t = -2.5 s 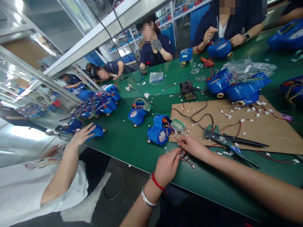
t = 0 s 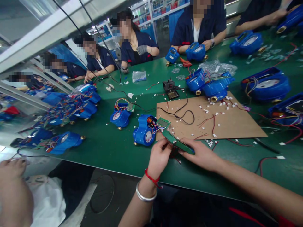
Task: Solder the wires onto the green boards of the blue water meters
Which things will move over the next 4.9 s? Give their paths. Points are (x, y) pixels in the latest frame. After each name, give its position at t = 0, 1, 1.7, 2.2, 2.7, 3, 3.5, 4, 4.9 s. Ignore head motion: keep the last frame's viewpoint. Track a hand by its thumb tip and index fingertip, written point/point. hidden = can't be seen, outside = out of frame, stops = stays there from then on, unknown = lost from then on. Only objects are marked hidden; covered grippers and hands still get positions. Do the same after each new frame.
green and black wire stripper: (179, 144) (197, 154) (198, 146) (206, 150) stops
black soldering iron: (178, 88) (178, 88) (178, 88) (178, 88) (178, 88) (174, 88) (202, 99) (209, 119) (208, 120)
thin coloured meter wires: (163, 136) (164, 136) (162, 135) (155, 135) (163, 132) (162, 132) (162, 133) (162, 132) (163, 131)
left hand: (173, 144)/(176, 145) (172, 145)/(175, 146) (168, 143)/(171, 144) (159, 144)/(159, 143) (169, 139)/(171, 138) (169, 138)/(171, 138) (168, 137)/(170, 137) (168, 135)/(170, 137) (168, 134)/(169, 137)
right hand: (180, 152)/(177, 150) (196, 159)/(195, 168) (197, 158)/(195, 159) (208, 154)/(202, 139) (184, 117)/(180, 116) (167, 92)/(171, 87) (187, 95)/(188, 90) (191, 123)/(192, 125) (188, 127)/(188, 127)

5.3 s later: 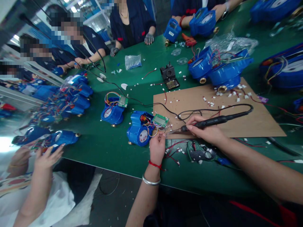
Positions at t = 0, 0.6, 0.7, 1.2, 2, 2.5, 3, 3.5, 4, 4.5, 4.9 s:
black soldering iron: (213, 121) (215, 120) (215, 121) (214, 121) (219, 120) (212, 119) (213, 120) (197, 134) (176, 127) stops
thin coloured meter wires: (160, 130) (160, 130) (160, 130) (159, 130) (155, 125) (154, 127) (154, 129) (154, 129) (156, 126) stops
left hand: (166, 134)/(167, 136) (167, 136)/(169, 138) (167, 136)/(169, 138) (167, 135)/(169, 137) (162, 131)/(164, 128) (160, 131)/(162, 129) (158, 132)/(159, 130) (160, 132)/(162, 130) (164, 131)/(163, 129) stops
right hand: (188, 127)/(189, 127) (189, 125)/(190, 126) (189, 126)/(190, 126) (188, 126)/(190, 127) (198, 117)/(199, 118) (199, 116)/(198, 117) (199, 117)/(199, 117) (183, 124)/(181, 118) (168, 124)/(161, 117) (170, 122)/(162, 116) (170, 125)/(163, 117)

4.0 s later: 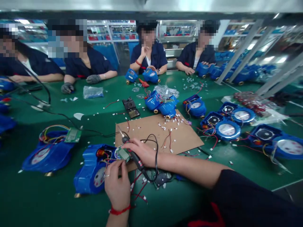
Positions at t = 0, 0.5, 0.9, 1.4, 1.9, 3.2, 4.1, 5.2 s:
black soldering iron: (135, 156) (139, 158) (138, 157) (161, 138) (163, 145) (162, 148) (147, 156) (148, 160)
thin coloured meter wires: (116, 160) (114, 158) (114, 160) (116, 159) (117, 159) (117, 160) (116, 160) (116, 169)
left hand: (125, 164)/(125, 162) (122, 165)/(125, 162) (123, 164)/(125, 161) (123, 164)/(126, 161) (122, 164)/(125, 160) (121, 164)/(125, 160) (122, 164)/(125, 161) (122, 181)/(126, 177)
right hand: (129, 155)/(121, 148) (132, 152)/(122, 148) (131, 155)/(123, 149) (144, 142)/(144, 141) (144, 151)/(144, 148) (142, 155)/(142, 153) (140, 156)/(133, 148) (141, 158)/(130, 152)

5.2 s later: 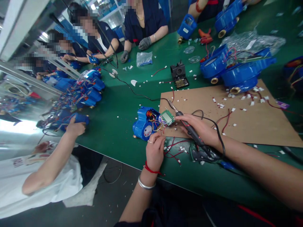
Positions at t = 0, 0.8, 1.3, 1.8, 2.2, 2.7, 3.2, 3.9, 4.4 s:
black soldering iron: (192, 132) (192, 132) (191, 132) (194, 131) (204, 126) (209, 121) stops
thin coloured meter wires: (160, 129) (162, 123) stops
left hand: (163, 140)/(167, 138) (168, 128)/(169, 123) (166, 128)/(168, 125) (165, 127)/(168, 124) stops
right hand: (184, 128)/(175, 119) (184, 129)/(174, 120) (182, 129)/(174, 120) (182, 129)/(176, 118) (189, 125)/(187, 111) (190, 122)/(188, 120) (189, 122)/(186, 120) (189, 122)/(186, 121) (192, 118)/(189, 115)

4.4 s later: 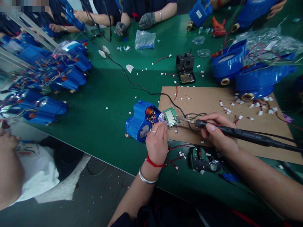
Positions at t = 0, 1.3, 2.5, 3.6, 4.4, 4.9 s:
black soldering iron: (234, 133) (234, 134) (193, 70) (198, 67) stops
blue water meter with green board: (259, 79) (259, 79) (259, 79) hidden (300, 101) (162, 177)
left hand: (166, 128)/(169, 126) (166, 129)/(169, 126) (139, 152)/(142, 140) (142, 165)/(140, 156) (149, 183)/(153, 171) (154, 208)/(157, 178)
right hand: (205, 125)/(200, 121) (202, 127)/(198, 121) (178, 78)/(177, 79) unknown

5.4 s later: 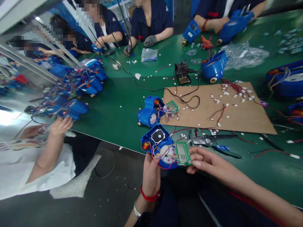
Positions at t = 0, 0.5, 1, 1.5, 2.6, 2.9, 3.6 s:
right hand: (193, 162)/(187, 155) (186, 156)/(185, 149) (186, 153)/(183, 151) (186, 154)/(183, 150) stops

